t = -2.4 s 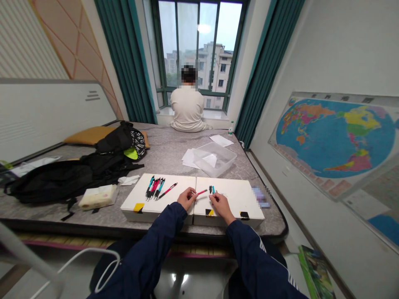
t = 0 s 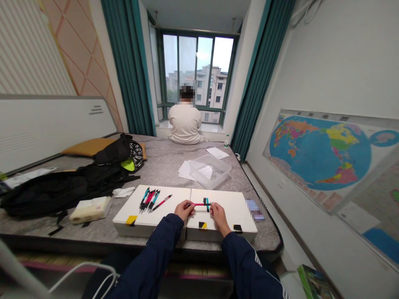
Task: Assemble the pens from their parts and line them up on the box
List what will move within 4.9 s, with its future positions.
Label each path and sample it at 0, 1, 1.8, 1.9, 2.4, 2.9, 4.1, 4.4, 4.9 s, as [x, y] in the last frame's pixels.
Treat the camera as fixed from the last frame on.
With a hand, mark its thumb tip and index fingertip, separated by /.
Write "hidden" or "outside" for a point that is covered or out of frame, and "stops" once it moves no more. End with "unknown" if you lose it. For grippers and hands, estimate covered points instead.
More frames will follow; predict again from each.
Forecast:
left hand: [196, 206]/[194, 205] [193, 201]/[190, 212] [192, 201]/[190, 211] [192, 201]/[190, 211] [193, 202]/[191, 211] [190, 200]/[190, 208] [195, 205]/[194, 208] [198, 207]/[197, 207] [198, 208]/[198, 206]

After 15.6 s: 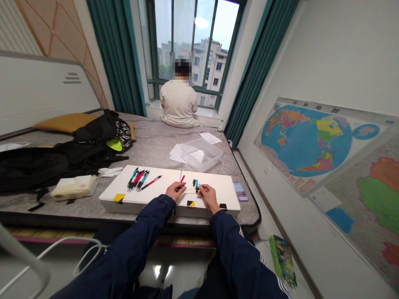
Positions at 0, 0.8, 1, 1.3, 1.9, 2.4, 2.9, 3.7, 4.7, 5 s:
red pen barrel: [182, 179] [188, 185] [186, 184] [185, 183] [183, 180] [183, 181] [183, 181] [186, 184] stops
thin pen refill: [190, 193] [190, 192] [190, 190] [187, 189] [185, 186] [186, 186] [186, 186] [188, 189] stops
left hand: [186, 188]/[186, 184] [189, 192]/[190, 192] [189, 191]/[188, 191] [187, 190]/[186, 190] [186, 187]/[185, 187] [186, 186]/[186, 188] [186, 187]/[186, 188] [189, 190]/[188, 191] stops
right hand: [200, 187]/[200, 187] [194, 192]/[194, 190] [195, 190]/[196, 189] [200, 186]/[200, 187] [208, 185]/[208, 184] [208, 191]/[203, 185] [194, 192]/[193, 192] [197, 191]/[195, 186] [194, 194]/[192, 189] [197, 190]/[196, 187]

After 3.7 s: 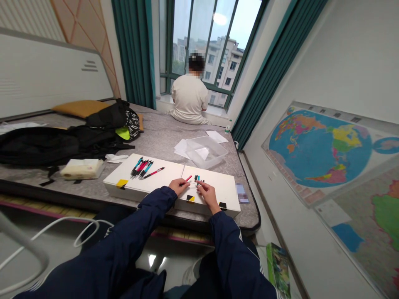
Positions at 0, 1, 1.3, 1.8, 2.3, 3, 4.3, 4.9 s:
red pen barrel: [188, 179] [190, 181] [188, 181] [188, 178] [187, 178] [184, 174] [191, 185] [193, 186]

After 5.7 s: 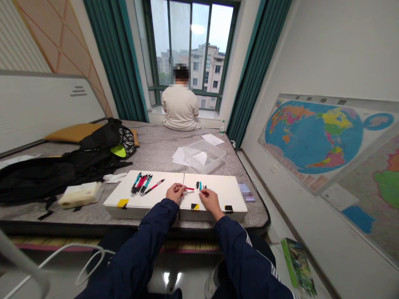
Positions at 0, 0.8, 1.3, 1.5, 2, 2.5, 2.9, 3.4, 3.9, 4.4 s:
left hand: [186, 186]/[183, 187] [188, 191]/[188, 190] [194, 197]/[194, 194] [194, 197]/[193, 195] [188, 190]/[186, 193] [186, 189]/[185, 195] [187, 188]/[186, 192] [190, 191]/[190, 191] [194, 196]/[194, 196] [190, 192]/[190, 188]
right hand: [201, 194]/[199, 192] [202, 192]/[201, 193] [197, 196]/[196, 196] [196, 197]/[195, 197] [203, 192]/[202, 191] [205, 191]/[206, 190] [204, 191]/[205, 185] [202, 192]/[201, 191] [196, 199]/[195, 199] [201, 192]/[202, 198]

